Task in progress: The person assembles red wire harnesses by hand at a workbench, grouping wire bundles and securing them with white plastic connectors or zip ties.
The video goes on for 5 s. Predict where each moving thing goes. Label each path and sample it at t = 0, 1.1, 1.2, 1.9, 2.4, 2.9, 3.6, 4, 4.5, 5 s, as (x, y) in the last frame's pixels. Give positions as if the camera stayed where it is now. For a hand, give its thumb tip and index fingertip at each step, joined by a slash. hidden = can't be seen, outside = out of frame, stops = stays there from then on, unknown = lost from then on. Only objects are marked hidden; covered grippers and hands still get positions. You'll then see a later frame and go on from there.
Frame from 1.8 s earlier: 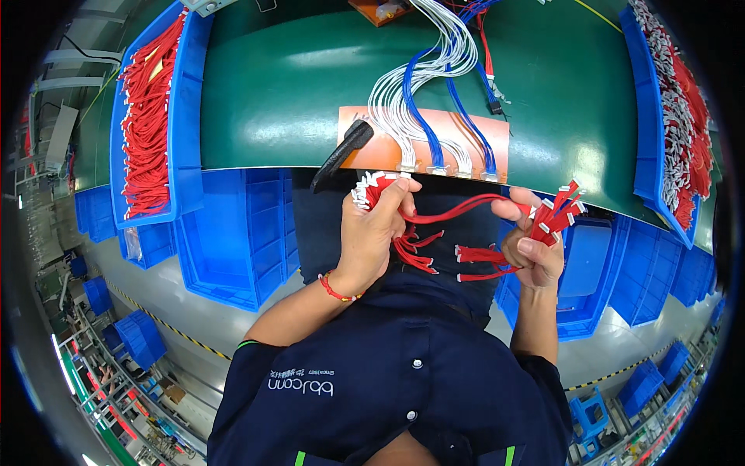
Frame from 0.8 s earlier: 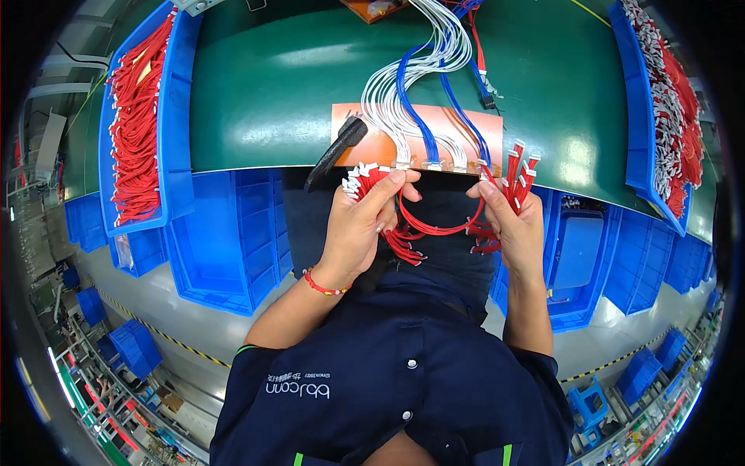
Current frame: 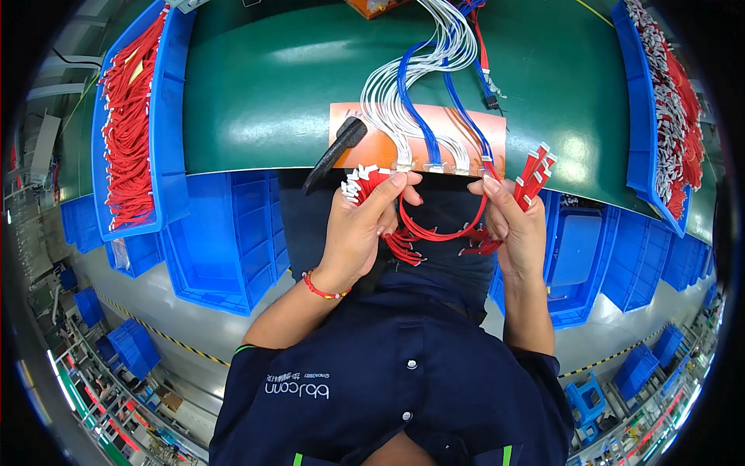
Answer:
bundle of red wire harnesses with white connectors: hidden (402, 213) (407, 222) (369, 197) (372, 201) (368, 189) (365, 180) stops
small bundle of red wire harnesses: (529, 186) (495, 218) (468, 229) (575, 208) (508, 193) (510, 192) (526, 193) stops
right hand: (492, 180)/(476, 187) (461, 233)/(448, 234) (443, 243)/(429, 242) (551, 216)/(536, 203) (478, 195)/(466, 200) (481, 206)/(468, 205) (487, 188)/(484, 191) (489, 185)/(484, 189) (496, 181)/(485, 185) (509, 185)/(485, 188)

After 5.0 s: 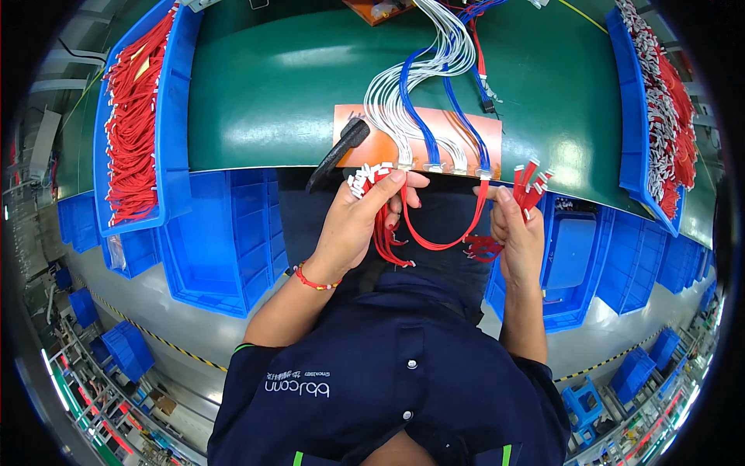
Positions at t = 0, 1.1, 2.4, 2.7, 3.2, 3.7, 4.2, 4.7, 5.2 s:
bundle of red wire harnesses with white connectors: (370, 182) (402, 228) (371, 187) (369, 182) (369, 181) (370, 181) (372, 184) (389, 206) (402, 214)
small bundle of red wire harnesses: (526, 192) (496, 206) (546, 209) (522, 193) (516, 190) (519, 186) (521, 187) (512, 190) (456, 226)
left hand: (399, 172)/(422, 182) (443, 229)/(462, 221) (399, 176)/(418, 187) (399, 174)/(418, 181) (397, 175)/(419, 179) (396, 176)/(419, 180) (399, 177)/(422, 184) (422, 199)/(435, 216) (438, 207)/(450, 195)
right hand: (504, 186)/(481, 189) (472, 218)/(456, 243) (521, 221)/(499, 206) (486, 193)/(468, 192) (484, 187)/(470, 195) (487, 185)/(472, 196) (494, 185)/(472, 186) (482, 191)/(464, 193) (457, 221)/(457, 188)

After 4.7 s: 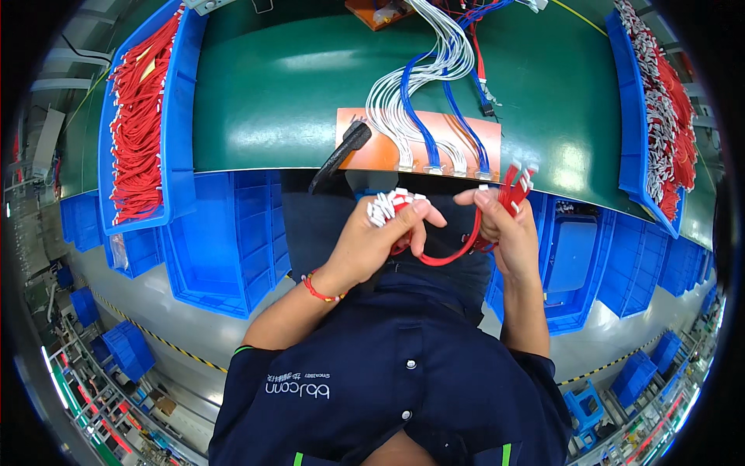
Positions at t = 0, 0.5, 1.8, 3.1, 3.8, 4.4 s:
bundle of red wire harnesses with white connectors: (391, 207) (403, 215) (367, 181) (379, 184) (389, 212) (373, 189)
small bundle of red wire harnesses: (512, 192) (457, 227) (520, 195) (516, 187) (472, 225) (548, 231)
left hand: (423, 201)/(437, 218) (439, 208)/(451, 197) (399, 175)/(416, 181) (410, 177)/(428, 193) (427, 204)/(438, 199) (400, 178)/(417, 190)
right hand: (483, 194)/(465, 195) (458, 223)/(458, 190) (483, 189)/(471, 195) (487, 184)/(465, 191) (458, 233)/(444, 208) (525, 238)/(513, 223)

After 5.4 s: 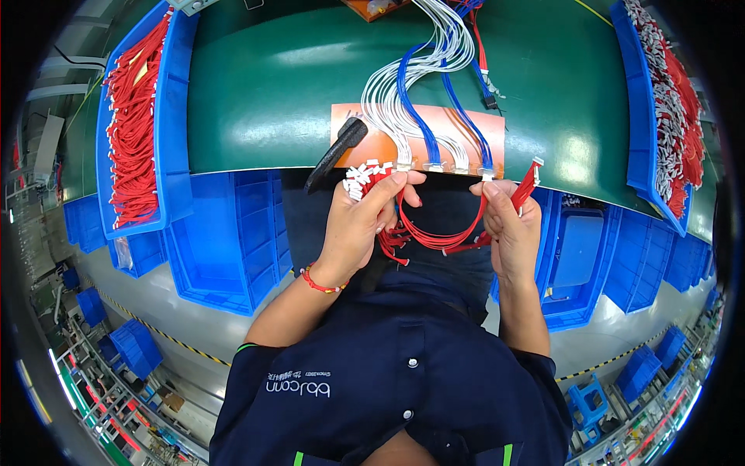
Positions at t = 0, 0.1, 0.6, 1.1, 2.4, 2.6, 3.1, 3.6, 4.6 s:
bundle of red wire harnesses with white connectors: (369, 181) (369, 180) (370, 180) (378, 181) (364, 195) (370, 191) (369, 185) stops
small bundle of red wire harnesses: (524, 190) (525, 189) (529, 190) (513, 195) (519, 233) (558, 217) (521, 194) (521, 192) (504, 194)
left hand: (398, 175)/(418, 177) (398, 175)/(418, 177) (399, 175)/(420, 177) (410, 172)/(432, 179) (384, 183)/(406, 198) (396, 182)/(415, 195) (397, 174)/(418, 179) (398, 174)/(419, 179) (404, 169)/(426, 184)
right hand: (491, 184)/(476, 189) (491, 185)/(476, 189) (496, 183)/(478, 180) (491, 186)/(472, 188) (502, 227)/(490, 215) (525, 216)/(513, 210) (487, 193)/(475, 191) (490, 183)/(479, 184) (480, 180)/(465, 182)

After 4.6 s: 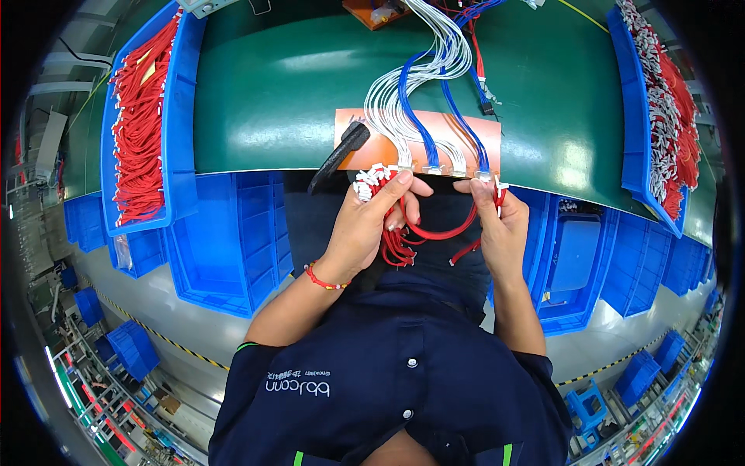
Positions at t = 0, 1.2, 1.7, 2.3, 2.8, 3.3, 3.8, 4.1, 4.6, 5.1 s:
bundle of red wire harnesses with white connectors: (375, 184) (370, 194) (370, 187) (370, 183) (370, 183) (371, 184) (382, 183) (401, 215) (412, 220) (401, 219)
small bundle of red wire harnesses: (501, 197) (543, 225) (522, 213) (502, 198) (508, 194) (510, 190) (504, 190) (496, 218) (498, 216) (477, 212)
left hand: (404, 172)/(425, 187) (396, 182)/(417, 189) (397, 178)/(417, 185) (399, 176)/(417, 180) (399, 176)/(418, 181) (400, 177)/(420, 181) (413, 177)/(430, 190) (441, 212)/(454, 206) (449, 219)/(459, 195) (438, 220)/(455, 207)
right hand: (478, 184)/(463, 185) (519, 226)/(508, 222) (501, 205)/(481, 206) (486, 189)/(472, 200) (488, 187)/(471, 196) (492, 184)/(469, 184) (483, 184)/(463, 187) (473, 209)/(466, 196) (447, 220)/(444, 182) (466, 213)/(443, 225)

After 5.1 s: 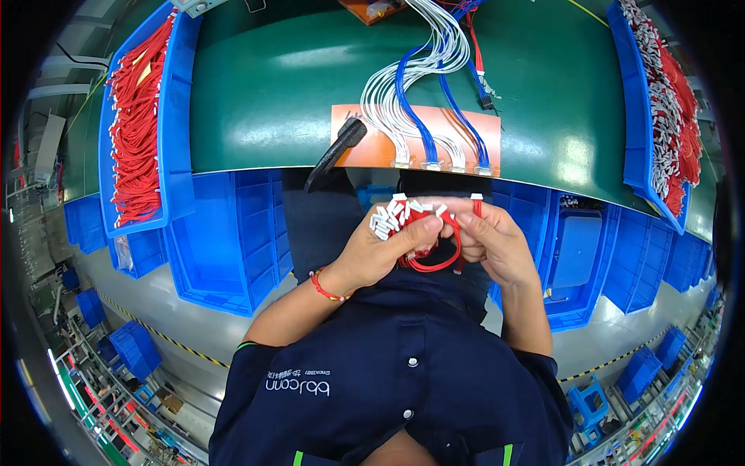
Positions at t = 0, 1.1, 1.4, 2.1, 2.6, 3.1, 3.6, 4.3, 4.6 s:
bundle of red wire harnesses with white connectors: (399, 217) (366, 186) (364, 186) (367, 181) (366, 189) (368, 190) (373, 183) (403, 217) (403, 225)
small bundle of red wire harnesses: (477, 209) (560, 217) (454, 241) (566, 223) (509, 197) (519, 189) (510, 190) (464, 214) (461, 227)
left hand: (437, 217)/(455, 204) (393, 174)/(409, 182) (394, 175)/(409, 181) (398, 172)/(416, 174) (396, 179)/(414, 177) (396, 181)/(415, 180) (401, 172)/(425, 181) (444, 218)/(457, 202) (446, 230)/(463, 218)
right hand: (466, 209)/(443, 222) (531, 216)/(515, 211) (440, 245)/(434, 226) (540, 224)/(527, 213) (483, 185)/(469, 191) (489, 182)/(472, 186) (491, 185)/(476, 182) (458, 218)/(455, 214) (443, 234)/(433, 237)

